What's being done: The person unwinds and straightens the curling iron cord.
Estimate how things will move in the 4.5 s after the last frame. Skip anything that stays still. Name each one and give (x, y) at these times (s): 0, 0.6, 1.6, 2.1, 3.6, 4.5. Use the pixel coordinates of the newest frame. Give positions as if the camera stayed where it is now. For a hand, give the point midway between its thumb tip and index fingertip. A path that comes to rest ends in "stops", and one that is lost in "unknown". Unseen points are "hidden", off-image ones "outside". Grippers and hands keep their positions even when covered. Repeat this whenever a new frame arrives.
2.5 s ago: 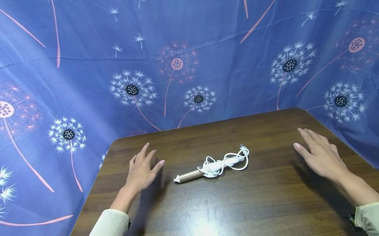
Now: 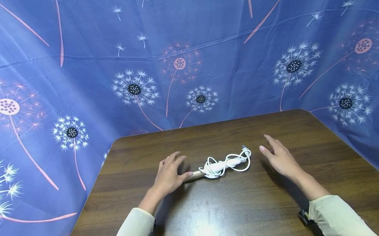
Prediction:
left hand: (192, 166) (198, 170) (204, 174) stops
right hand: (268, 141) (265, 143) (260, 145) (257, 148) (250, 149) (249, 150)

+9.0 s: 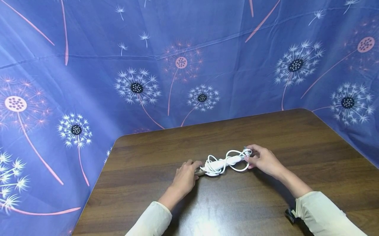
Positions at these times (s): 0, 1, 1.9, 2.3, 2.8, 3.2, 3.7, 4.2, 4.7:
white and gold curling iron with cord: (215, 166) (215, 166) (214, 162) (213, 161) (213, 159) stops
left hand: (203, 172) (202, 173) (199, 170) (199, 169) (199, 167) (199, 165) stops
right hand: (249, 155) (250, 156) (249, 152) (249, 152) (248, 151) (249, 145) (252, 142) (253, 142) (255, 140)

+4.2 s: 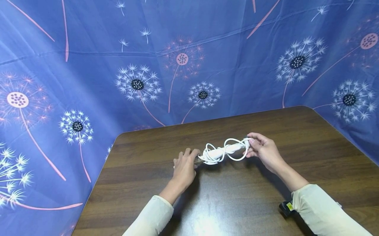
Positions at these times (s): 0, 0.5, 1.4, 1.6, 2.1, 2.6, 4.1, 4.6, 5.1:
white and gold curling iron with cord: (214, 154) (215, 154) (214, 154) (214, 154) (214, 153) (214, 152) (208, 149) stops
left hand: (200, 162) (201, 161) (201, 161) (200, 160) (200, 160) (200, 159) (194, 156) stops
right hand: (254, 140) (255, 137) (255, 139) (256, 139) (255, 136) (254, 137) (248, 138) stops

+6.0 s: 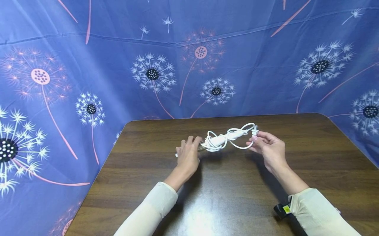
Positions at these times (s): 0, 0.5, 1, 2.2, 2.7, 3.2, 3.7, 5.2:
white and gold curling iron with cord: (216, 141) (216, 141) (216, 142) (214, 146) (212, 145) (209, 146) (203, 147) (198, 138)
left hand: (202, 148) (202, 148) (201, 148) (199, 152) (197, 151) (193, 150) (187, 150) (185, 145)
right hand: (260, 138) (261, 137) (266, 134) (284, 125) (290, 126) (303, 125) (321, 122) (318, 131)

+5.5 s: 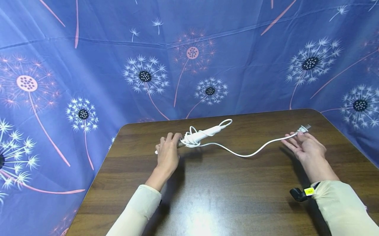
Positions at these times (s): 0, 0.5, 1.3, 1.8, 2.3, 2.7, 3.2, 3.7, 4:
right hand: (305, 131) (302, 135) (298, 139) (297, 139) (304, 138) (299, 140) (302, 142) (300, 137) (291, 133)

